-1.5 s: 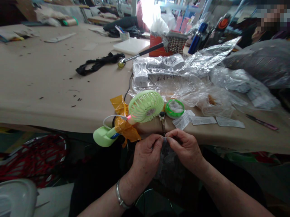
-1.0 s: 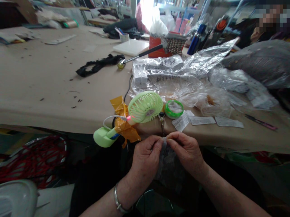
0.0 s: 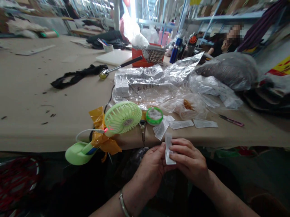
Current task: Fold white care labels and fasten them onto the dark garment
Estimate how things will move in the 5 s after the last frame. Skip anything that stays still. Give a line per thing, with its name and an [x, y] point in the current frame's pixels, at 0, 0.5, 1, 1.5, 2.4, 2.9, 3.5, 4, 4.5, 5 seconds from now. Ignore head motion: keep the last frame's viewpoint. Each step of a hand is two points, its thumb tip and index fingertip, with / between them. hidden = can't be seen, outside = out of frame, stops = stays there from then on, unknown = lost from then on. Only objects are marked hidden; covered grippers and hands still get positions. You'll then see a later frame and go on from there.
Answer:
white care label: [169, 149] [169, 161] [174, 162] [178, 163] [175, 166] [172, 167] [172, 169] [171, 173] [169, 178] [172, 189]
white care label: hidden [177, 126] [180, 147] hidden hidden hidden hidden hidden hidden hidden
white care label: hidden hidden hidden hidden [212, 131] [172, 163] hidden hidden hidden hidden
left hand: [169, 145]/[173, 148] [173, 149]/[174, 150] [179, 150]/[182, 149] [184, 151]/[184, 152] [178, 154]/[181, 157] [180, 155]/[181, 155] [178, 156]/[179, 157] [175, 157]/[181, 163] [177, 165]/[180, 173] [181, 178]/[184, 186]
right hand: [174, 160]/[169, 159] [177, 139]/[176, 128] [186, 156]/[180, 155] [182, 172]/[176, 172] [212, 140]/[208, 136] [177, 173]/[172, 173] [176, 177]/[170, 177] [177, 156]/[175, 155] [175, 162]/[171, 157] [181, 184]/[171, 173]

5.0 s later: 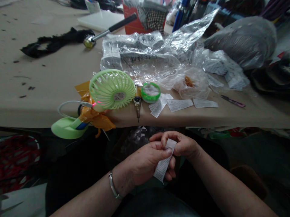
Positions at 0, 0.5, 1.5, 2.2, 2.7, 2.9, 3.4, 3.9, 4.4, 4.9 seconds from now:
white care label: [164, 160] [159, 152] [151, 149] [138, 135] [138, 132] [138, 131] [138, 130] hidden hidden hidden
white care label: hidden hidden hidden hidden hidden hidden hidden [154, 109] [160, 125] [162, 138]
left hand: [175, 151]/[176, 158] [169, 143]/[170, 148] [160, 139]/[162, 147] [136, 130]/[140, 131] [135, 126]/[140, 129] [135, 126]/[139, 129] [135, 125]/[139, 129] [136, 136]/[140, 132] [158, 125]/[162, 129] [167, 126]/[170, 128]
right hand: [174, 156]/[165, 147] [166, 141]/[162, 130] [157, 135]/[158, 137] [141, 128]/[140, 131] [142, 125]/[141, 128] [142, 124]/[141, 127] [141, 126]/[140, 128] [158, 120]/[154, 110] [163, 135]/[158, 135] [176, 116]/[174, 108]

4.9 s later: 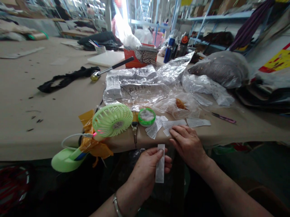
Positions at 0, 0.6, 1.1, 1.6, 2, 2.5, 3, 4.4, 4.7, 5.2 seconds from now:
white care label: [160, 163] [166, 165] [166, 164] [168, 166] [166, 168] [163, 168] [164, 177] [153, 175] [153, 173] [150, 172]
white care label: [169, 130] [166, 161] hidden hidden hidden hidden hidden hidden hidden hidden
white care label: hidden hidden hidden [199, 131] [165, 164] hidden hidden hidden hidden hidden
left hand: [165, 149]/[168, 151] [170, 150]/[173, 151] [171, 150]/[173, 151] [174, 152]/[175, 155] [174, 154]/[175, 155] [169, 153]/[170, 155] [172, 160]/[176, 169] [161, 159]/[164, 167] [159, 160]/[164, 164] [151, 156]/[156, 156]
right hand: [172, 138]/[170, 130] [169, 169]/[165, 172] [185, 149]/[185, 136] [201, 138]/[196, 134] [172, 172]/[166, 174] [167, 175]/[161, 174] [168, 157]/[171, 160] [159, 162]/[155, 149] [159, 163]/[153, 151] [161, 188]/[160, 195]

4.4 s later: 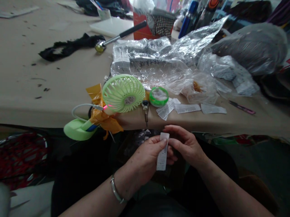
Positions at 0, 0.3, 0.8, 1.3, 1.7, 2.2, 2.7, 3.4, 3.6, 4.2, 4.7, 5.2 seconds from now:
white care label: [163, 152] [162, 151] [159, 149] [167, 157] [171, 166] [168, 179] [165, 187] [153, 160] [151, 152] [146, 135] [147, 134] [146, 132]
left hand: [171, 139]/[174, 146] [169, 139]/[174, 144] [161, 135]/[166, 135] [170, 142]/[173, 142] [175, 147]/[177, 148] [181, 164]/[181, 174] [178, 173]/[178, 187] [162, 150]/[164, 161] [159, 145]/[160, 157] [146, 132]/[150, 134] [144, 130]/[148, 134] [144, 127]/[149, 132]
right hand: [169, 141]/[165, 129] [169, 142]/[163, 131] [169, 164]/[167, 170] [172, 175]/[169, 177] [177, 180]/[174, 187] [171, 159]/[173, 161] [176, 183]/[158, 162] [158, 145]/[159, 146] [155, 141]/[157, 144] [150, 131]/[150, 135] [150, 129]/[149, 133] [150, 127]/[149, 130]

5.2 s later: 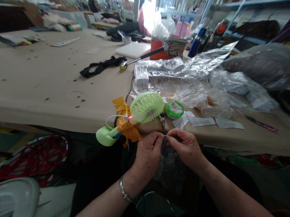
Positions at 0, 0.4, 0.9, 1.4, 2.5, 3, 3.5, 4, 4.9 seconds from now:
white care label: hidden hidden hidden [182, 128] [182, 156] [191, 158] [192, 159] [190, 162] [189, 160]
white care label: hidden hidden hidden hidden [198, 127] [191, 154] hidden hidden hidden
white care label: hidden hidden hidden hidden hidden hidden hidden [223, 129] [189, 159]
left hand: [162, 137]/[167, 143] [162, 149]/[166, 153] [163, 156]/[167, 154] [174, 157]/[179, 159] [188, 145]/[190, 145] [194, 147]/[198, 146] [196, 147]/[199, 147] [196, 150]/[196, 150] [197, 148]/[195, 148]
right hand: [168, 138]/[166, 141] [175, 142]/[173, 143] [184, 115]/[181, 113] [186, 135]/[181, 132] [202, 135]/[198, 129] [197, 164]/[192, 165] [199, 166]/[195, 163] [224, 139]/[222, 129] [194, 170]/[188, 169]

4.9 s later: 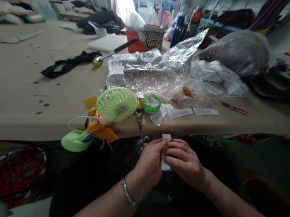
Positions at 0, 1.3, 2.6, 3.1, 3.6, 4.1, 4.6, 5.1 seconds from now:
white care label: [166, 153] [167, 167] [156, 164] [147, 157] [141, 142] [141, 140] [141, 139] hidden
left hand: [172, 140]/[172, 140] [176, 157]/[180, 167] [165, 151]/[167, 157] [154, 149]/[157, 157] [141, 142]/[146, 142] [139, 138]/[143, 141] [138, 136]/[142, 137] [142, 144]/[144, 138]
right hand: [171, 161]/[165, 162] [176, 161]/[164, 147] [162, 149]/[159, 138] [149, 145]/[151, 148] [144, 139]/[144, 141] [143, 136]/[143, 139] [143, 134]/[142, 137] [157, 132]/[154, 126]

